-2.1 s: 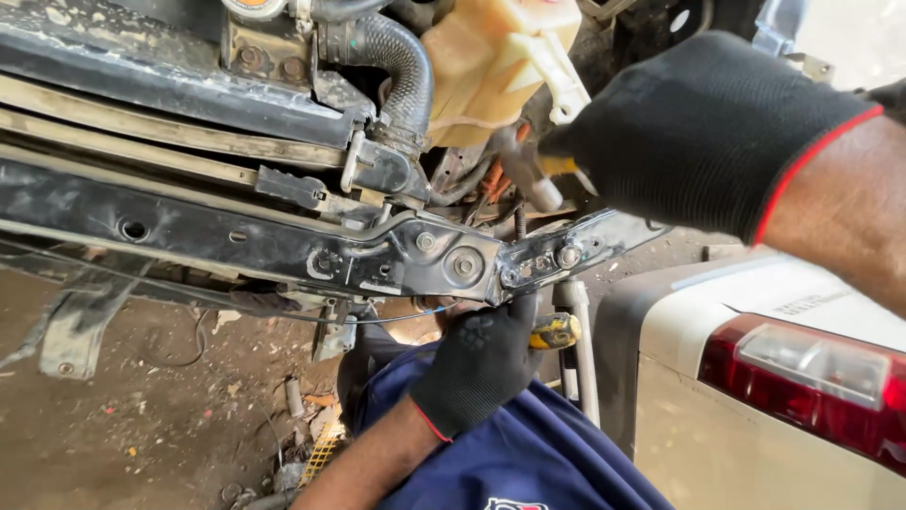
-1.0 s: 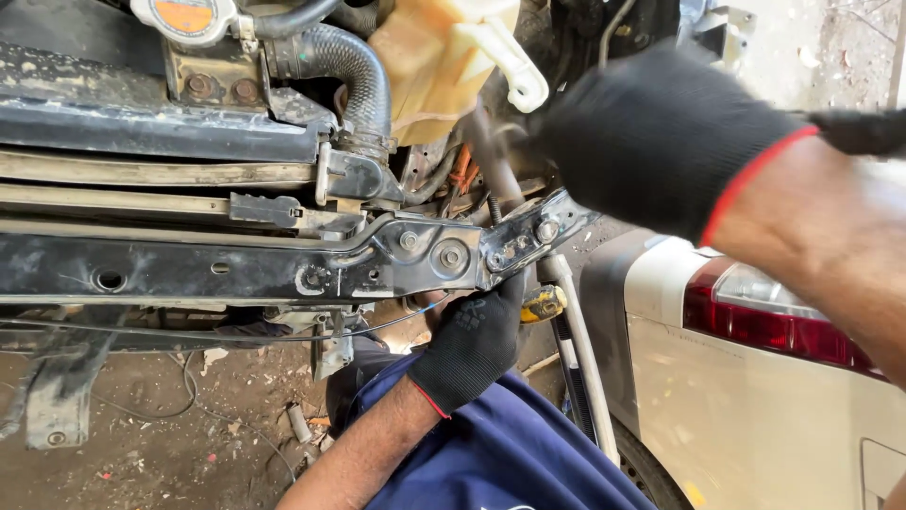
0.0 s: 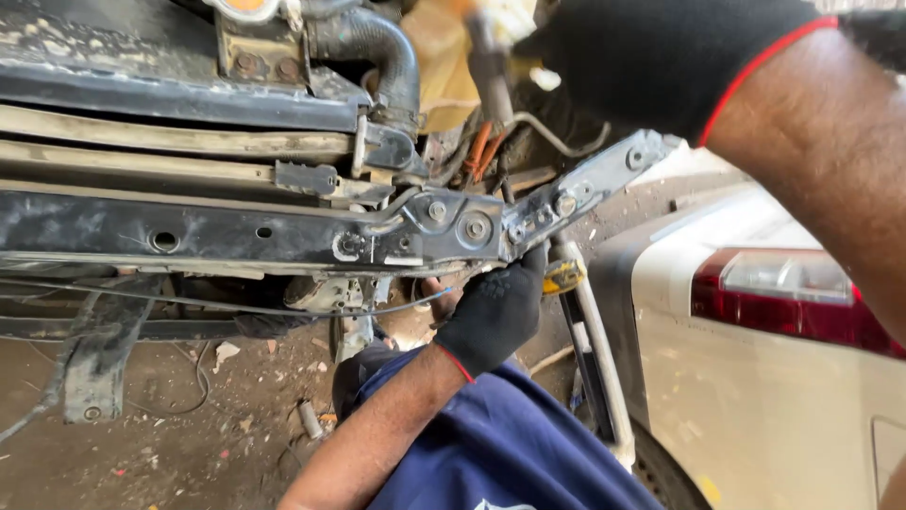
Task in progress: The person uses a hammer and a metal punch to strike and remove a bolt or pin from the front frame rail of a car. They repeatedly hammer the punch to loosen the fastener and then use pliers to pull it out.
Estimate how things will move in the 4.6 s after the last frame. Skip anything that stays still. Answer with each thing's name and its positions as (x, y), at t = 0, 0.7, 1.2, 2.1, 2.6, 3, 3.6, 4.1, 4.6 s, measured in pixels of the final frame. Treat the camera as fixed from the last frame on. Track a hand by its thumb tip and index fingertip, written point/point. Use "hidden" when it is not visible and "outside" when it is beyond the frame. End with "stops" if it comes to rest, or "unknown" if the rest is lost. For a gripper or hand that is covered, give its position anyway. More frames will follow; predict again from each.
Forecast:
ball-peen hammer with yellow handle: (527, 68) (632, 164) (623, 303) (551, 310) (551, 303) (551, 299) (595, 341) (608, 328) (623, 325)
yellow-handled screwdriver: (558, 278) (531, 283) (474, 324) (456, 244) (465, 240) (470, 239) (523, 233) outside outside
left hand: (530, 291)/(528, 232) (526, 301)/(520, 259) (524, 343)/(501, 311) (484, 254)/(444, 208) (491, 253)/(456, 206) (499, 256)/(466, 201) (565, 256)/(537, 204) outside (541, 20)/(522, 10)
right hand: (550, 68)/(550, 55) (637, 203)/(634, 116) (620, 301)/(598, 311) (540, 301)/(524, 301) (539, 287)/(523, 291) (536, 294)/(527, 295) (576, 351)/(572, 323) (604, 333)/(595, 325) (623, 331)/(612, 328)

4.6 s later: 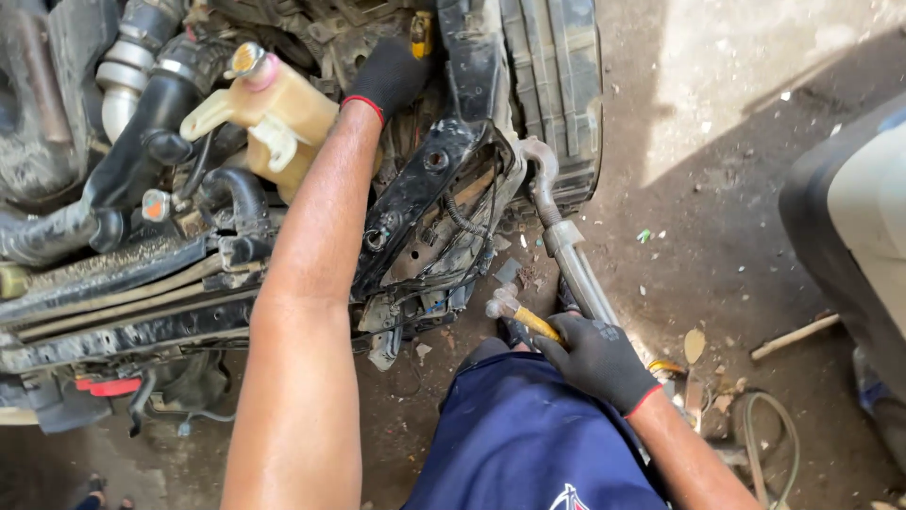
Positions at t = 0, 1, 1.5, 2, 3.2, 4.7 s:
ball-peen hammer with yellow handle: (552, 334) (546, 323) (506, 406) (498, 392) (401, 410) (436, 325)
yellow-handled screwdriver: (420, 35) (458, 88) stops
thick steel punch bar: (42, 78) outside outside outside (411, 149) (411, 148)
left hand: (430, 62)/(416, 63) (67, 88)/(55, 77) unknown
right hand: (537, 343)/(547, 338) (537, 338)/(556, 326) (487, 402)/(511, 406) (479, 392)/(503, 389) (378, 403)/(391, 390) (426, 314)/(438, 316)

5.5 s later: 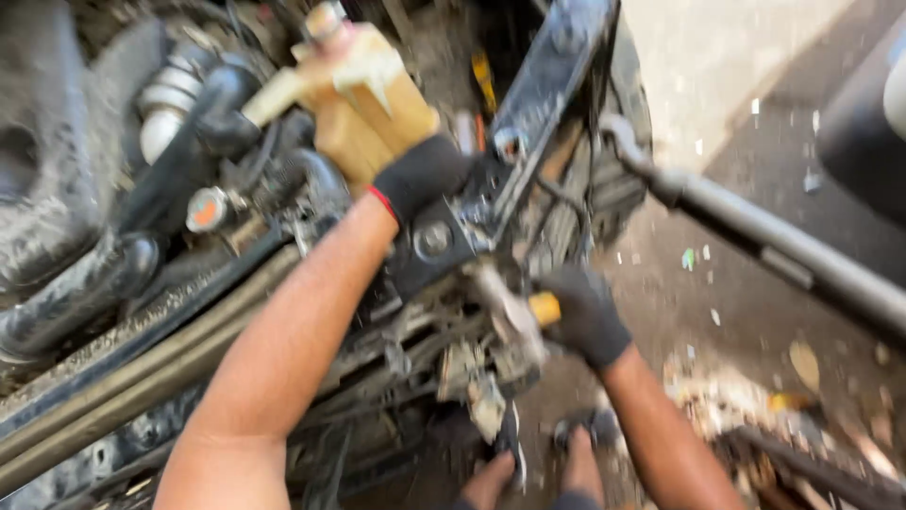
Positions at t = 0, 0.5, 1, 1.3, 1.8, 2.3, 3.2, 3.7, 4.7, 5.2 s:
ball-peen hammer with yellow handle: (546, 307) (570, 369) (554, 329) (551, 292) (558, 368) (563, 362) (569, 353) (556, 302) (573, 381) (563, 308)
thick steel punch bar: (466, 139) (470, 141) (458, 157) (455, 130) (468, 144) (476, 144) (456, 150) (457, 155) (461, 170) (453, 155)
left hand: (473, 159)/(478, 144) (467, 181)/(466, 180) (461, 157)/(460, 154) (463, 176)/(455, 173) (467, 170)/(460, 168) (488, 152)/(468, 162) (467, 122)/(432, 118) (464, 151)/(465, 146) (467, 151)/(455, 139) (468, 138)/(455, 131)
right hand: (527, 309)/(541, 303) (526, 314)/(546, 320) (534, 319)/(552, 318) (534, 299)/(547, 293) (529, 337)/(537, 329) (531, 329)/(545, 327) (527, 323)/(542, 319) (535, 290)/(553, 297) (533, 318)/(543, 315) (538, 305)/(552, 303)

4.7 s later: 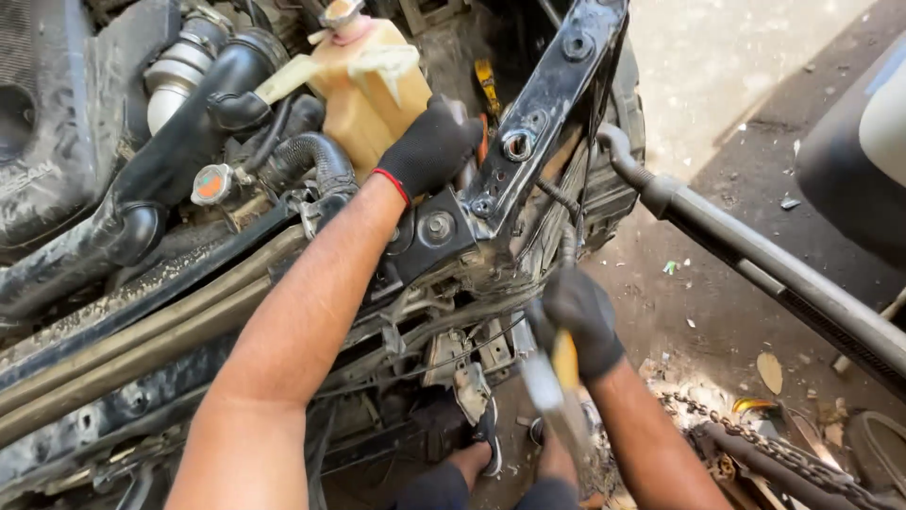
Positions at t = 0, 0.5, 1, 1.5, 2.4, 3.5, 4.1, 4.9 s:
ball-peen hammer with yellow handle: (565, 347) (559, 277) (567, 306) (573, 347) (568, 309) (570, 313) (550, 265) (543, 303)
thick steel punch bar: (462, 139) (454, 122) (467, 118) (471, 114) (458, 98) (451, 107) (449, 111) (455, 141)
left hand: (469, 119)/(457, 107) (470, 105)/(457, 98) (479, 91)/(459, 79) (485, 89)/(459, 95) (477, 86)/(468, 89) (466, 130)/(467, 130) (465, 130)/(469, 121) (464, 124)/(466, 112)
right hand: (529, 287)/(538, 283) (535, 273)/(548, 271) (528, 285)/(540, 278) (528, 304)/(542, 299) (531, 288)/(543, 281) (535, 297)/(552, 300) (538, 260)/(550, 251) (523, 297)/(534, 292)

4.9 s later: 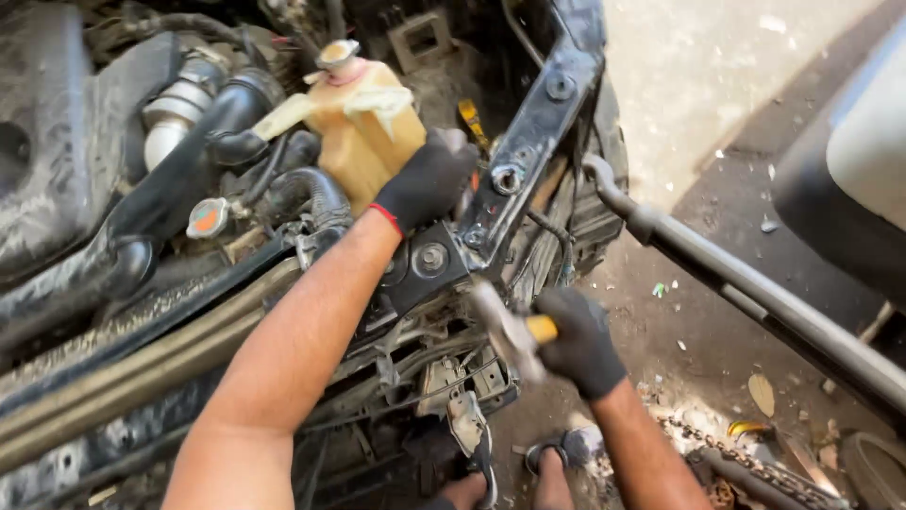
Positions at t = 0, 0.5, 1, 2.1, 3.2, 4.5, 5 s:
ball-peen hammer with yellow handle: (542, 329) (582, 372) (566, 357) (571, 297) (612, 335) (535, 335) (608, 349)
thick steel punch bar: (457, 167) (466, 150) (465, 121) (467, 143) (448, 140) (462, 138) (450, 147)
left hand: (467, 152)/(468, 140) (474, 143)/(470, 137) (477, 153)/(478, 139) (470, 132)/(468, 121) (461, 127)/(456, 125) (481, 126)/(471, 127) (463, 120)/(461, 117)
right hand: (522, 322)/(534, 318) (538, 332)/(547, 328) (523, 318)/(535, 312) (545, 311)/(565, 292) (625, 317)/(590, 324) (529, 320)/(513, 344) (619, 335)/(589, 327)

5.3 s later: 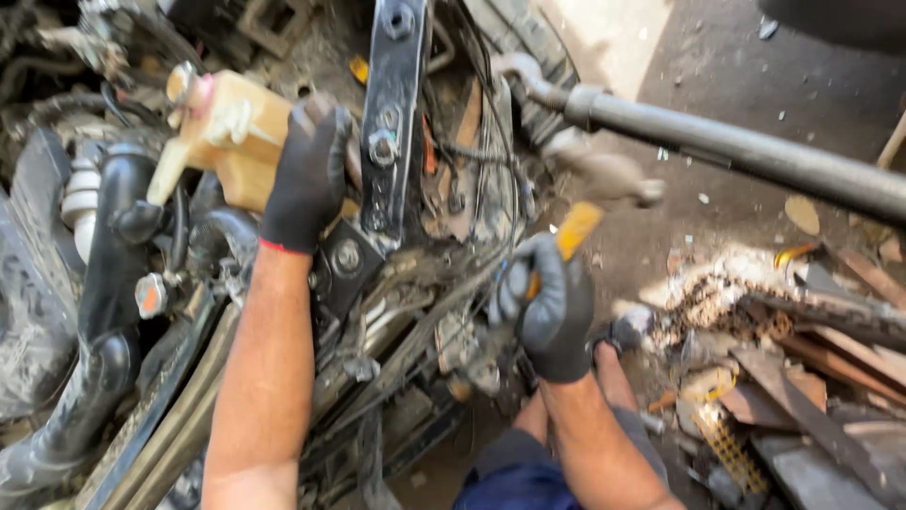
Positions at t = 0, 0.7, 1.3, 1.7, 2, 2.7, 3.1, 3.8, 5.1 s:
ball-peen hammer with yellow handle: (552, 262) (516, 264) (475, 282) (499, 271) (555, 244) (494, 226) (497, 226) (473, 227) (532, 298)
thick steel punch bar: (340, 139) (350, 140) (350, 130) (356, 114) (349, 112) (376, 102) (346, 103) (336, 100) (326, 135)
left hand: (341, 127)/(347, 109) (351, 107)/(355, 95) (351, 108)/(351, 101) (335, 76)/(347, 92) (311, 73)/(344, 86) (316, 72)/(344, 80) (283, 87)/(318, 84) (280, 83)/(322, 81) (302, 89)/(302, 78)
right hand: (545, 244)/(517, 257) (517, 242)/(492, 260) (466, 267)/(451, 286) (509, 239)/(482, 255) (569, 204)/(543, 214) (500, 194)/(477, 207) (497, 193)/(479, 205) (468, 189)/(447, 215) (511, 281)/(503, 279)

